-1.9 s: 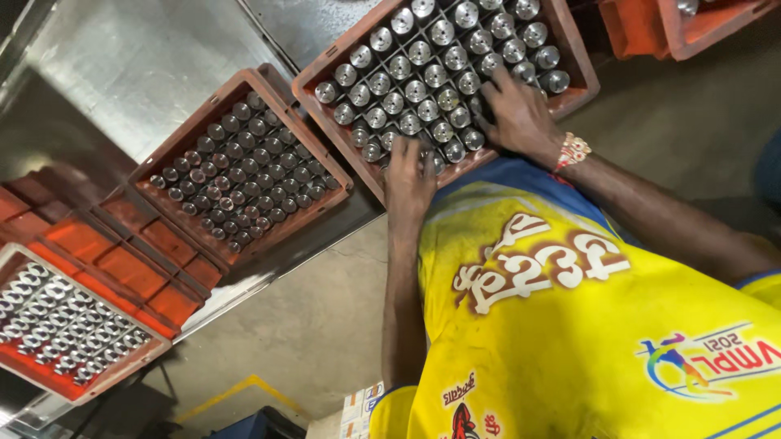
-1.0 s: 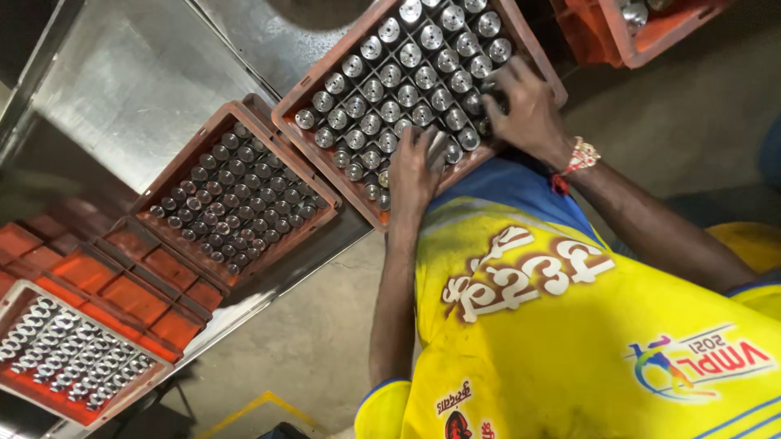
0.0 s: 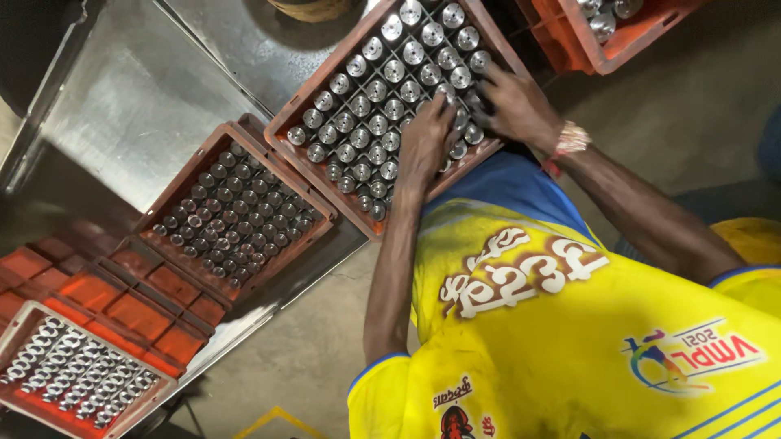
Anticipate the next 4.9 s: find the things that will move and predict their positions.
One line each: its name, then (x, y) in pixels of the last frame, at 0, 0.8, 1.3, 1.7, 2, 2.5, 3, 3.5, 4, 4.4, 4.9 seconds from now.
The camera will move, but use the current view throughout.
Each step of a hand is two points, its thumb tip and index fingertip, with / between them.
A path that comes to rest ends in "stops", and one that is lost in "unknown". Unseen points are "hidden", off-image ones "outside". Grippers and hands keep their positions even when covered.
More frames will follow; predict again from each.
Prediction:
shiny metal cylinder: hidden (500, 91) (528, 113) hidden hidden hidden hidden hidden hidden hidden hidden
shiny metal cylinder: hidden hidden hidden hidden hidden hidden (366, 230) (383, 224) (410, 194) hidden hidden
shiny metal cylinder: hidden hidden hidden hidden hidden hidden (394, 208) (403, 200) (430, 178) hidden hidden
shiny metal cylinder: hidden hidden hidden hidden hidden hidden hidden hidden hidden (411, 189) (398, 205)
left hand: (455, 129)/(453, 105) (456, 129)/(449, 114) (370, 210)/(358, 201) (388, 221)/(364, 210) (385, 218)/(368, 202) (384, 215)/(378, 208) (370, 251)/(355, 238) (393, 225)/(375, 209) (405, 210)/(401, 195) (424, 201)/(405, 186) (408, 203)/(398, 189)
right hand: (485, 117)/(487, 93) (496, 98)/(497, 70) (536, 111)/(535, 83) (503, 104)/(500, 79) (453, 132)/(456, 124) (412, 206)/(419, 194) (413, 221)/(409, 194) (408, 216)/(397, 192) (437, 182)/(445, 162) (434, 189)/(442, 165) (433, 197)/(439, 172)

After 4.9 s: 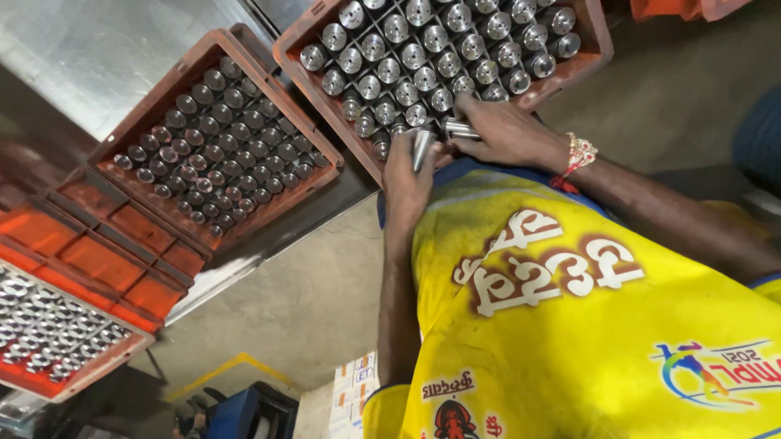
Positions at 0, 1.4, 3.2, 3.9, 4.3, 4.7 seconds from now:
left hand: (433, 147)/(422, 130) (457, 118)/(454, 100) (440, 175)/(438, 159) (404, 199)/(402, 202) (508, 74)/(509, 50) (501, 87)/(504, 63)
right hand: (459, 144)/(468, 115) (500, 105)/(501, 78) (441, 77)/(439, 55) (495, 38)/(494, 24) (543, 49)/(550, 22) (532, 65)/(540, 56)

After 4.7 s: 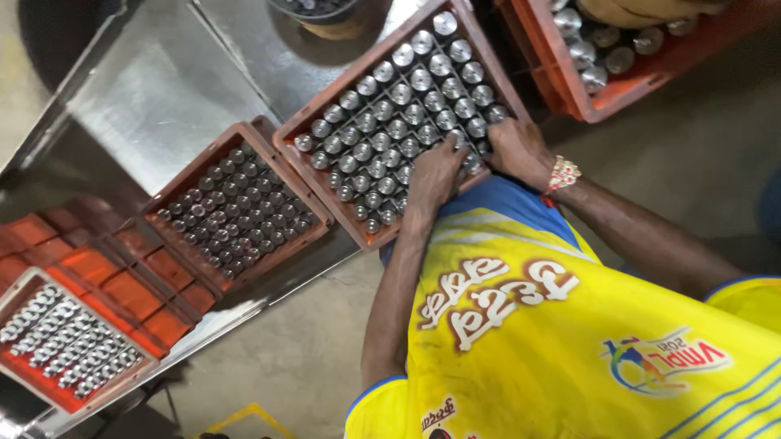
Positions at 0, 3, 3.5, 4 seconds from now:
left hand: (468, 170)/(468, 151) (518, 119)/(538, 70) (363, 224)/(342, 220) (356, 201)/(325, 200)
right hand: (494, 152)/(501, 145) (430, 194)/(432, 157) (510, 156)/(513, 127) (468, 171)/(473, 139)

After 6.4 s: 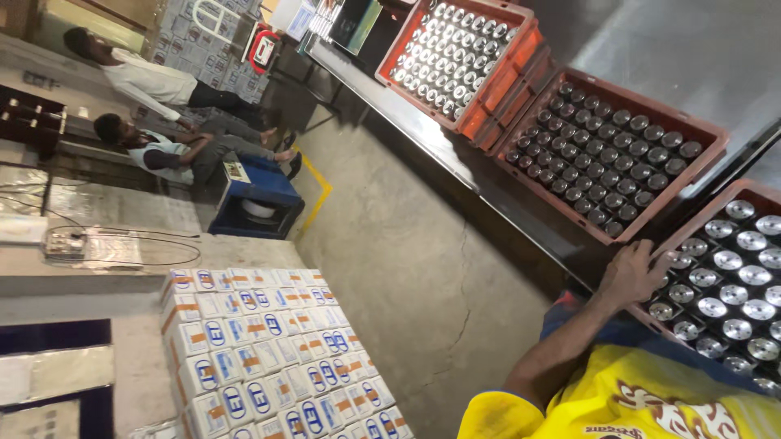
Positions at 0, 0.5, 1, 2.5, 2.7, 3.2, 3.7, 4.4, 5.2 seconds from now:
handful of small black caps: hidden hidden hidden hidden hidden (688, 235) (647, 234) (629, 219) (647, 226)
left hand: (679, 253)/(653, 250) (682, 249)/(658, 246) (688, 244)/(678, 232) (659, 229)/(694, 236) (659, 230)/(691, 236) (692, 216)/(721, 223) (652, 208)/(675, 215) (627, 197)/(648, 198) (645, 206)/(676, 205)

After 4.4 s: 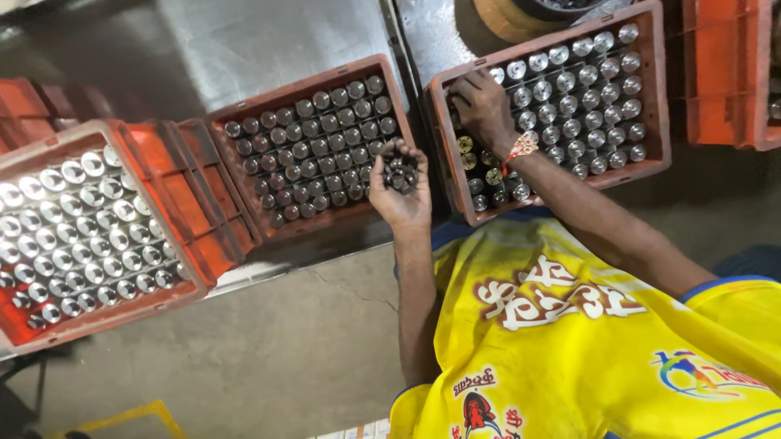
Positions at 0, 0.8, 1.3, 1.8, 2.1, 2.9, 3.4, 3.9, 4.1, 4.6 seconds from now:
handful of small black caps: (400, 172) (414, 163) (419, 161) (424, 159) (421, 161) (410, 157) (418, 161) (416, 161) (411, 162) (428, 166)
left hand: (378, 160)/(390, 146) (395, 153)/(409, 131) (400, 151)/(418, 135) (404, 147)/(422, 133) (396, 151)/(413, 136) (387, 149)/(401, 131) (401, 150)/(416, 128) (396, 150)/(409, 133) (392, 152)/(404, 134) (411, 151)/(429, 128)
right hand: (456, 97)/(457, 95) (425, 190)/(422, 170) (437, 190)/(435, 175) (440, 196)/(443, 183) (445, 195)/(447, 181) (459, 127)/(460, 120) (439, 170)/(437, 159) (491, 87)/(498, 78) (492, 104)/(494, 92) (451, 165)/(447, 149)

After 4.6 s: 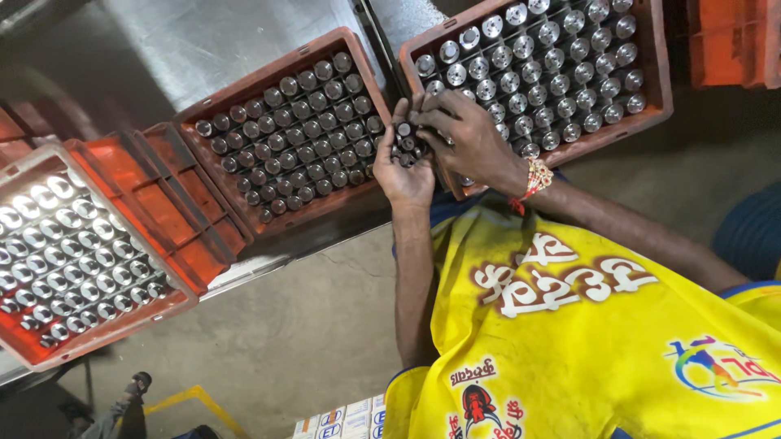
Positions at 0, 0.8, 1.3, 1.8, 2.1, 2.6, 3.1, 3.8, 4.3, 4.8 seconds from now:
handful of small black caps: (406, 141) (408, 138) (416, 133) (447, 119) (445, 128) (440, 125) (450, 129) (455, 129) (443, 132) (459, 142)
left hand: (386, 128)/(403, 100) (389, 124)/(406, 102) (399, 116)/(420, 91) (428, 103)/(452, 75) (427, 113)/(444, 89) (422, 109)/(441, 82) (437, 112)/(460, 84) (438, 111)/(458, 87) (426, 116)/(445, 95) (447, 114)/(456, 101)
right hand: (427, 140)/(419, 124) (488, 41)/(497, 32) (435, 121)/(432, 101) (480, 99)/(484, 83) (513, 21)/(524, 8) (502, 62)/(500, 52) (477, 131)/(480, 115) (539, 4)/outside (530, 30)/(539, 23) (479, 131)/(477, 108)

